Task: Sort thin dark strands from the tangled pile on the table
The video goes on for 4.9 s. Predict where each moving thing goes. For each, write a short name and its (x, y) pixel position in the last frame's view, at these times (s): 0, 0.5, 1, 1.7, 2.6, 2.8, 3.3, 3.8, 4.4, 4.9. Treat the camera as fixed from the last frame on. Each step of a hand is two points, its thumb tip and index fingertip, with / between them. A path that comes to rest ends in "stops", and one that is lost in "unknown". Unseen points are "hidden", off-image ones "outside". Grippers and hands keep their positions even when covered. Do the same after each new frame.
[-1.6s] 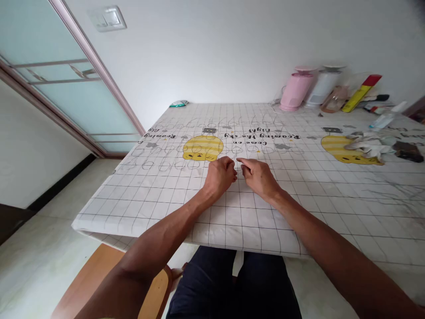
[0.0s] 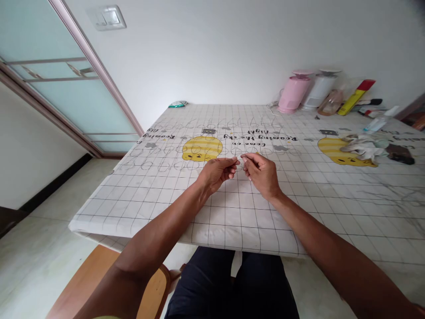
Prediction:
thin dark wire strand: (240, 159) (242, 155) (243, 153) (291, 163) (291, 167) hidden hidden hidden hidden hidden
thin dark wire strand: hidden hidden hidden hidden hidden hidden hidden hidden (395, 203) (421, 193)
left hand: (237, 158)/(239, 164) (241, 157)/(240, 163) (236, 147)/(238, 161) (238, 156)/(238, 164) (239, 159)/(237, 165) (240, 160)/(237, 165) (240, 164)/(237, 167) (241, 166)/(237, 168) stops
right hand: (243, 158)/(241, 160) (246, 155)/(241, 159) (249, 152)/(246, 157) (298, 160)/(297, 162) (297, 164)/(294, 166) (339, 166)/(334, 171) outside unknown

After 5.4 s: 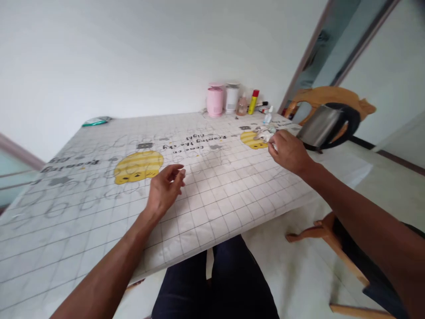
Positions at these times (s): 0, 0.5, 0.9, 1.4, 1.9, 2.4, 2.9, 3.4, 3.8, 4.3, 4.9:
thin dark wire strand: (268, 146) (195, 174) (175, 181) (169, 164) (170, 163) (172, 162) (175, 161) (173, 164) (171, 164) (178, 164) (175, 160)
left hand: (187, 171)/(185, 169) (194, 178)/(196, 177) (168, 159)/(171, 165) (166, 163)/(168, 166) (166, 165)/(164, 163) (169, 165)/(167, 164) (171, 166)/(170, 163) (169, 164)/(168, 164) (169, 160)/(166, 162) (182, 166)/(177, 164) (174, 165)/(173, 162)
right hand: (270, 144)/(269, 146) (202, 168)/(203, 175) (179, 188)/(187, 198) (169, 157)/(173, 170) (173, 162)/(175, 159) (178, 162)/(175, 158) (180, 165)/(177, 157) (177, 173)/(175, 166) (176, 159)/(178, 166) (177, 161)/(178, 163) (182, 162)/(176, 159)

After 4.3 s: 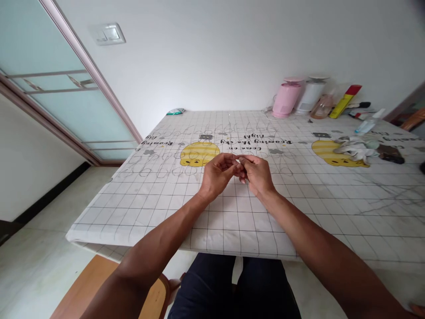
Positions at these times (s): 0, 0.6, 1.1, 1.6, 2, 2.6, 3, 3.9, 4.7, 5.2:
left hand: (244, 164)/(238, 160) (232, 161)/(231, 157) (227, 166)/(230, 158) (228, 169)/(231, 163) (226, 171)/(236, 170) (226, 163)/(228, 157) (230, 163)/(228, 156) (236, 160)/(238, 165) (229, 163)/(232, 171) (232, 158)/(233, 168)
right hand: (237, 157)/(236, 159) (240, 159)/(234, 155) (239, 162)/(230, 161) (236, 165)/(229, 164) (237, 168)/(229, 170) (234, 160)/(232, 166) (236, 158)/(233, 161) (239, 158)/(238, 169) (236, 163)/(233, 171) (234, 162)/(231, 161)

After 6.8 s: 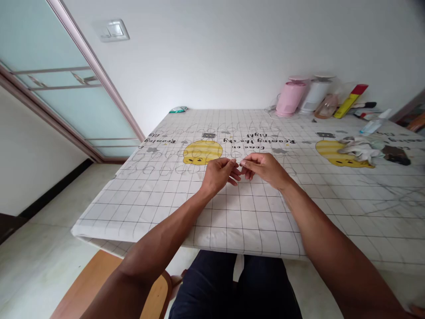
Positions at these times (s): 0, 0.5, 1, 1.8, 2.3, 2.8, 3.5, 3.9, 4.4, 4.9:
thin dark wire strand: (239, 162) (241, 159) (268, 153) (304, 172) hidden hidden hidden hidden hidden hidden
thin dark wire strand: hidden hidden hidden hidden hidden (383, 181) outside (407, 158) (270, 162) (242, 152)
left hand: (238, 157)/(239, 168) (234, 152)/(236, 161) (236, 156)/(234, 159) (240, 161)/(235, 157) (242, 163)/(236, 158) (242, 165)/(236, 161) (243, 166)/(236, 161) (244, 168)/(239, 163) (259, 179)/(256, 165) (234, 151)/(236, 157)
right hand: (240, 161)/(242, 167) (241, 155)/(245, 166) (271, 142)/(274, 152) (309, 169)/(308, 174) (403, 169)/(398, 173) (401, 187)/(389, 189) outside outside (272, 149)/(279, 153) (248, 140)/(247, 152)

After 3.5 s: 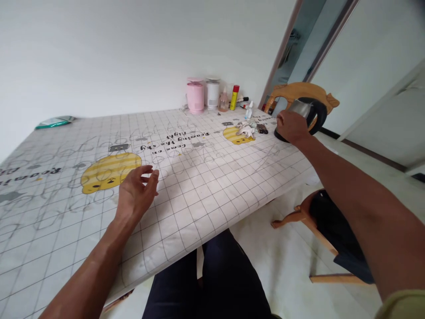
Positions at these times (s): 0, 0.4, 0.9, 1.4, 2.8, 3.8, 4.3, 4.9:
thin dark wire strand: (276, 127) (260, 131) (181, 160) (149, 159) (159, 164) stops
left hand: (160, 172)/(155, 169) (162, 174)/(158, 170) (176, 179)/(171, 167) (140, 161)/(148, 165) (154, 166)/(157, 167) (156, 173)/(159, 169) (154, 166)/(157, 166) (155, 167)/(156, 169)
right hand: (278, 120)/(276, 121) (264, 120)/(264, 119) (177, 148)/(186, 150) (146, 147)/(154, 159) (162, 161)/(163, 157) (165, 163)/(163, 160) (163, 167)/(160, 166) (165, 170)/(161, 168)

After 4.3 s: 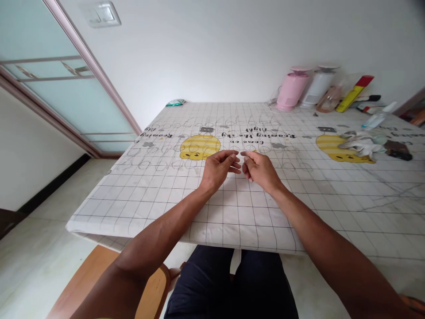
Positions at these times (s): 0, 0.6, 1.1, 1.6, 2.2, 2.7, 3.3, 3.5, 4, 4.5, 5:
thin dark wire strand: (240, 153) (238, 155) (237, 155) (236, 156) (236, 153) (236, 157) (236, 162) (236, 161) (233, 158) stops
left hand: (237, 153)/(239, 154) (237, 155)/(236, 156) (237, 158)/(238, 156) (236, 159)/(240, 160) (234, 159)/(240, 157) (234, 160)/(235, 157) (235, 166)/(235, 172) (232, 166)/(231, 174) (232, 162)/(233, 173) (234, 159)/(237, 169) (233, 155)/(236, 163)
right hand: (243, 157)/(238, 155) (242, 160)/(238, 156) (243, 161)/(235, 159) (241, 162)/(235, 164) (245, 160)/(235, 154) (244, 161)/(237, 164) (243, 168)/(236, 173) (238, 166)/(234, 164) (239, 164)/(231, 158) (236, 162)/(234, 162) (235, 159)/(237, 163)

